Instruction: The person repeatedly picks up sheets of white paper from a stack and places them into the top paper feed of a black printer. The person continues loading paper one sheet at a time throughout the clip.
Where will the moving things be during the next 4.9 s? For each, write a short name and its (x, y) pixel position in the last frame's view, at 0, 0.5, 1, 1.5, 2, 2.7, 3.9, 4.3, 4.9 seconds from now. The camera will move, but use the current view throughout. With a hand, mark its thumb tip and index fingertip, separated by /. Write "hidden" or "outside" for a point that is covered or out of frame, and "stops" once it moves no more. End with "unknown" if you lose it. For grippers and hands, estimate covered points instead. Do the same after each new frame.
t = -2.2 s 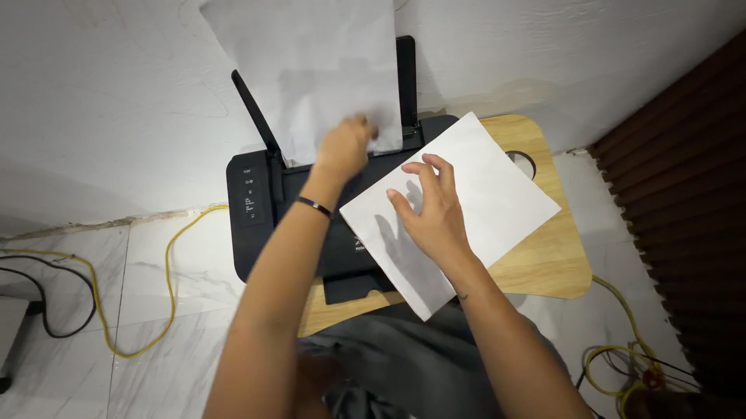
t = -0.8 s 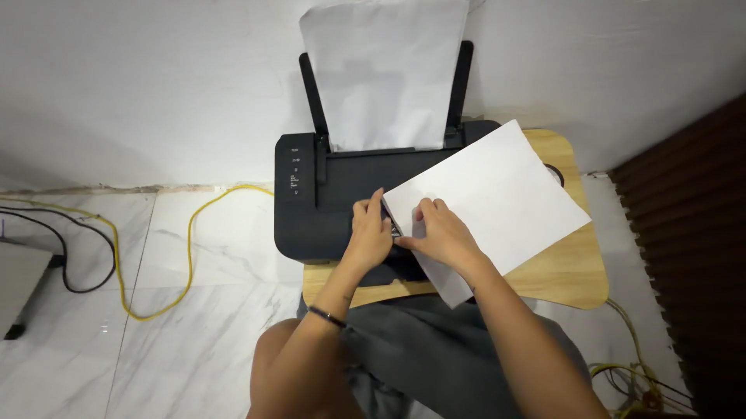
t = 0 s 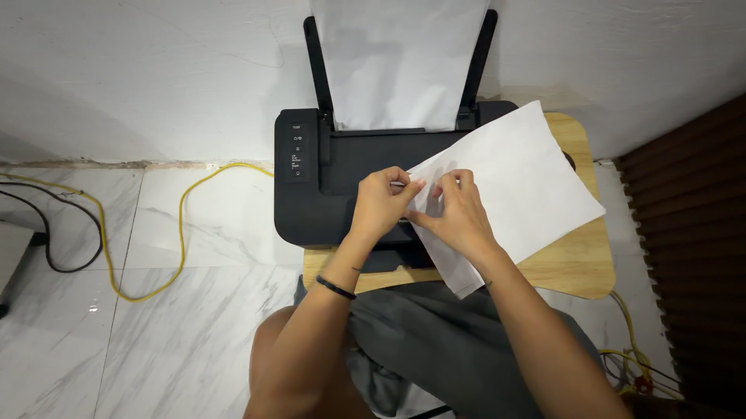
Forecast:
white paper sheet: (501, 196) (505, 195) (505, 193) (504, 194) (500, 189) (414, 128) (406, 16) (415, 25) (417, 29)
left hand: (422, 184)/(411, 190) (427, 199)/(415, 181) (431, 202)/(418, 180) (434, 203)/(421, 177) (427, 189)/(406, 163) (365, 168)/(363, 138) (369, 131)/(347, 113) (371, 129)/(343, 111) (384, 136)/(372, 115)
right hand: (411, 217)/(438, 197) (417, 217)/(439, 192) (419, 217)/(433, 197) (416, 217)/(436, 198) (426, 211)/(441, 197) (404, 215)/(415, 200) (439, 64)/(449, 55) (435, 80)/(444, 71) (444, 90)/(455, 79)

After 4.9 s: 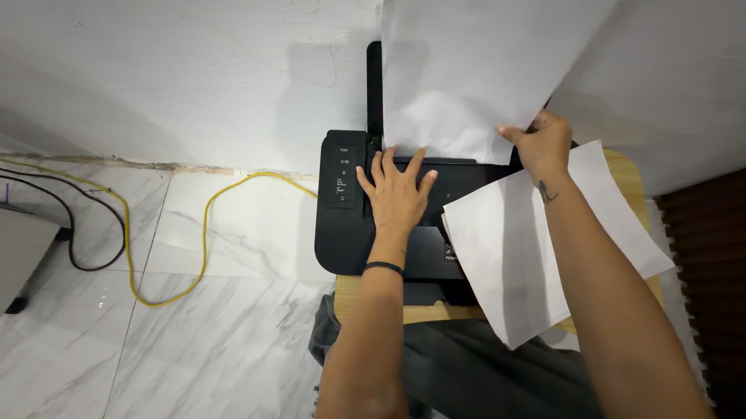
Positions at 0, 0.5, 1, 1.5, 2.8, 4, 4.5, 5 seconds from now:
white paper sheet: (542, 239) (542, 239) (542, 239) (542, 239) (542, 239) (512, 126) (502, 99) (470, 86)
left hand: (435, 173)/(423, 150) (435, 175)/(424, 151) (463, 180)/(455, 156) (451, 173)/(436, 152) (459, 219)/(449, 195) (376, 166)/(378, 153) (418, 170)/(408, 143) (421, 168)/(405, 140)
right hand: (501, 130)/(512, 120) (509, 129)/(523, 124) (505, 128)/(519, 118) (502, 138)/(516, 126) (474, 254)/(489, 232) (580, 108)/(581, 121) (567, 57)/(591, 34) (529, 30)/(542, 13)

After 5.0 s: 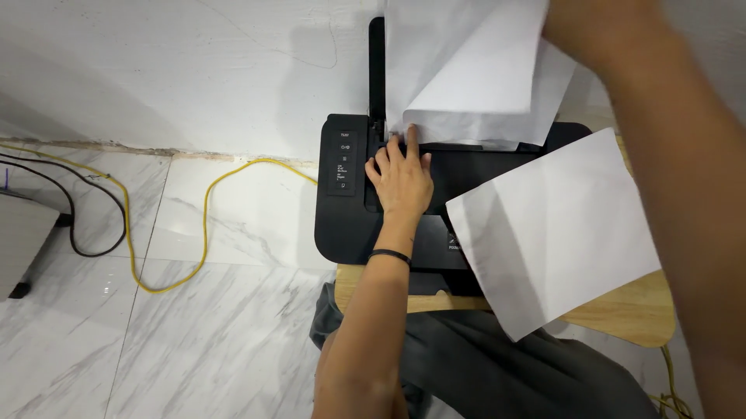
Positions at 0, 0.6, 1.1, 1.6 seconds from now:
white paper sheet: (480, 70) (468, 65) (466, 71) (459, 75)
left hand: (427, 157)/(411, 127) (437, 152)/(418, 127) (439, 152)/(422, 132) (463, 154)/(457, 135)
right hand: (549, 7)/outside (503, 3)/outside outside/(500, 3) unknown

